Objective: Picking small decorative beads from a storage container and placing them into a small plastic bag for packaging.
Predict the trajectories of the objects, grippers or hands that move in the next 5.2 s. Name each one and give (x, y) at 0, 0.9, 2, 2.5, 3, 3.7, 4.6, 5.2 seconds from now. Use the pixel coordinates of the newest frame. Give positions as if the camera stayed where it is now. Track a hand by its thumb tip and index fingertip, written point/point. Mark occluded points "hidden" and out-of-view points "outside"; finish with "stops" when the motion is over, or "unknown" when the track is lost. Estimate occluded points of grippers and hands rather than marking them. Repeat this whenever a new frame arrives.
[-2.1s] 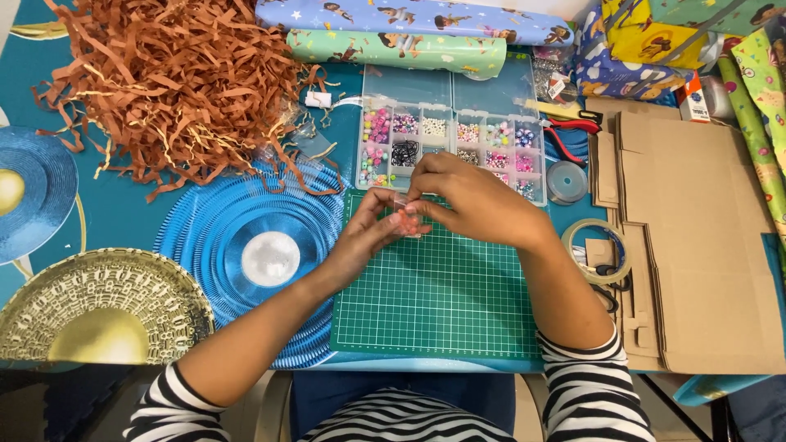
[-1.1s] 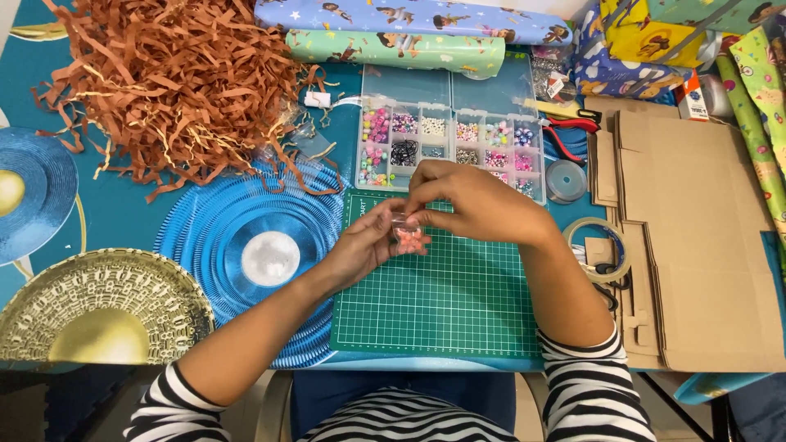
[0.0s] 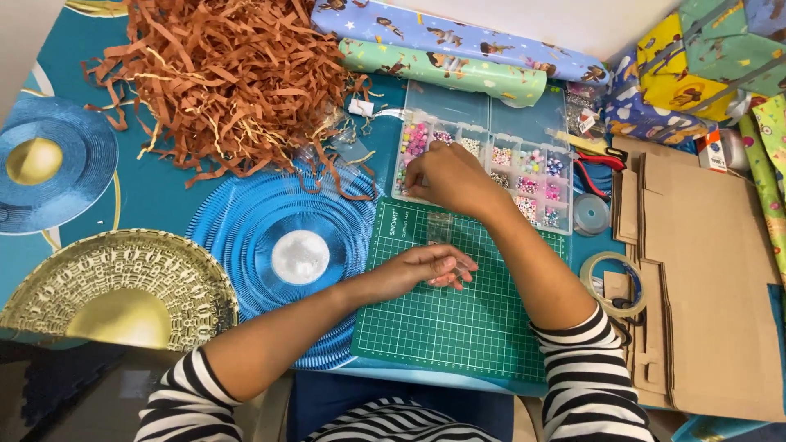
small clear bag of pink beads: (447, 269) (448, 262) (454, 248) (451, 243) (451, 243) (447, 240) (457, 257) (470, 257)
left hand: (453, 258)/(477, 262) (443, 242)/(471, 248) (446, 236)/(464, 228) (436, 230)/(452, 220) (437, 229)/(452, 223) (440, 236)/(444, 227) (452, 248)/(459, 243) (467, 240)/(468, 242)
right hand: (412, 195)/(412, 191) (406, 186)/(407, 181) (475, 229)/(470, 233) (465, 227)/(466, 222) (464, 230)/(464, 227) (461, 230)/(463, 224) (470, 252)/(467, 246) (480, 244)/(477, 242)

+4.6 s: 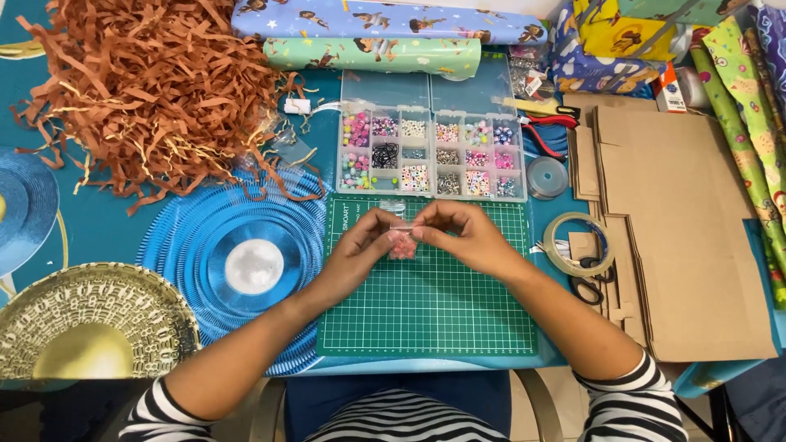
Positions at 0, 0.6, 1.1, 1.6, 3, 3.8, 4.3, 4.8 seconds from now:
small clear bag of pink beads: (402, 242) (420, 239) (417, 243) (417, 247) (422, 222) stops
small clear zip bag: hidden hidden hidden hidden hidden hidden (281, 194) (319, 244)
left hand: (395, 233)/(404, 227) (411, 223)/(414, 225) (410, 232)/(412, 233) (417, 237)/(417, 239) (396, 238)/(402, 230) (275, 205)/(278, 199) (267, 205)/(266, 205) (317, 234)/(321, 245)
right hand: (412, 235)/(409, 229) (429, 225)/(427, 224) (423, 230)/(418, 229) (421, 236)/(417, 236) (419, 234)/(419, 224) (419, 237)/(414, 218) (422, 238)/(416, 231) (417, 249)/(407, 243)

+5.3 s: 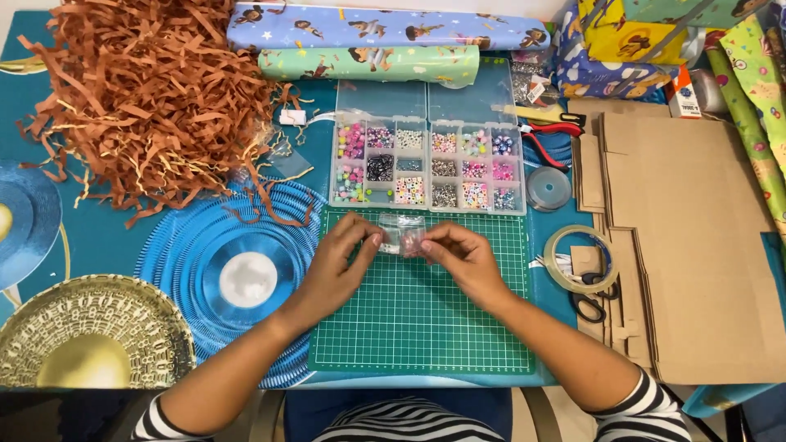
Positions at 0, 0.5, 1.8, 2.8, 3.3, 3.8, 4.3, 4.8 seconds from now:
small clear zip bag: (400, 243) (404, 265) (399, 273) (401, 275) (402, 267) (407, 268) hidden hidden
left hand: (378, 233)/(388, 240) (404, 276)/(404, 258) (398, 278)/(398, 278) (401, 287)/(402, 269) (404, 273)/(402, 252) (403, 272)/(408, 249) (409, 283)/(419, 256) (415, 295)/(427, 268)
right hand: (424, 245)/(418, 241) (403, 276)/(405, 270) (402, 280)/(403, 276) (405, 275)/(410, 274) (410, 268)/(403, 265) (413, 271)/(402, 266) (410, 274)/(403, 280) (399, 283)/(408, 290)

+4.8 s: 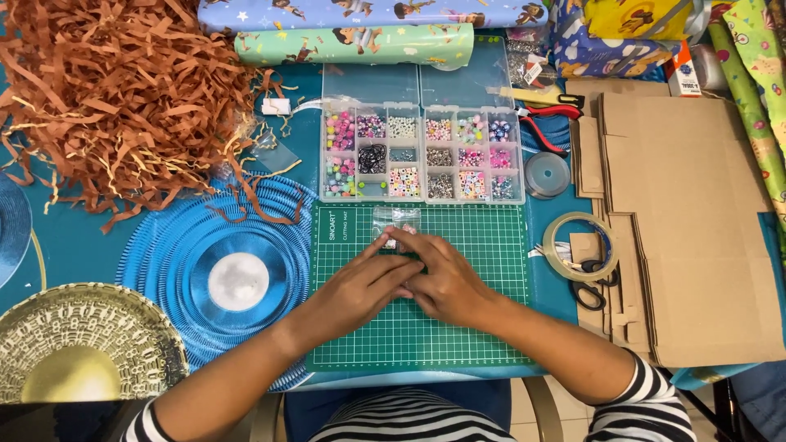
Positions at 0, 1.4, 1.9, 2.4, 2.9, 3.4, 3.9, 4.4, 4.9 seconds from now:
small clear zip bag: hidden (348, 217) (346, 217) (348, 219) (367, 234) (383, 242) (386, 249) (380, 235) (390, 245)
left hand: (413, 292)/(425, 265) (346, 222)/(352, 198) (344, 225)/(350, 196) (345, 228)/(350, 200) (368, 241)/(373, 223) (387, 255)/(390, 235) (392, 262)/(396, 242) (381, 249)/(381, 216) (388, 256)/(395, 228)
right hand: (396, 279)/(406, 286) (487, 192)/(475, 189) (409, 251)/(400, 240) (401, 264)/(389, 247) (521, 170)/(508, 160) (497, 195)/(495, 190) (499, 193)/(493, 187) (505, 186)/(501, 179) (497, 193)/(495, 187)

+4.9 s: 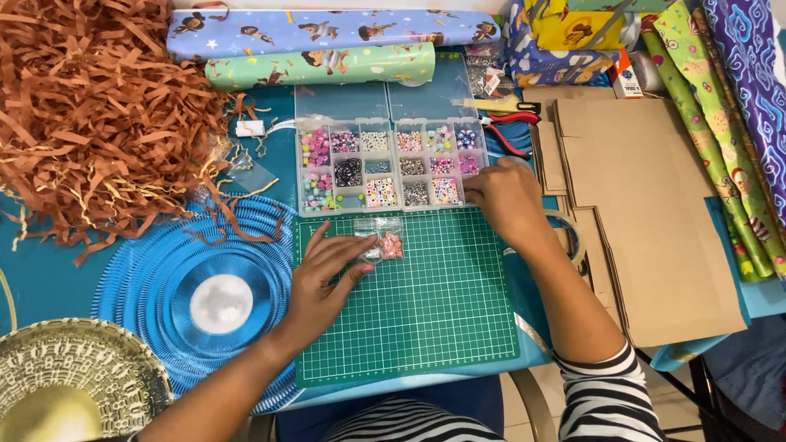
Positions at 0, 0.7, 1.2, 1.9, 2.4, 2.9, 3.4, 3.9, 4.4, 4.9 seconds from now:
small clear zip bag: (370, 253) (357, 243) (362, 247) (359, 245) (367, 250) (368, 254) (376, 261) (377, 264) stops
left hand: (368, 264)/(374, 237) (355, 253)/(362, 228) (363, 258)/(368, 234) (360, 257)/(365, 229) (367, 262)/(365, 232) (376, 268)/(372, 235) (382, 276)/(377, 239) (380, 279)/(374, 239) stops
right hand: (469, 197)/(466, 192) (478, 191)/(475, 188) (462, 199)/(460, 195) (475, 189)/(468, 183) (477, 188)/(472, 181) (452, 194)/(447, 185) (393, 257)/(384, 255) (390, 261)/(380, 259) (387, 263)/(378, 261) (385, 268)/(376, 266)

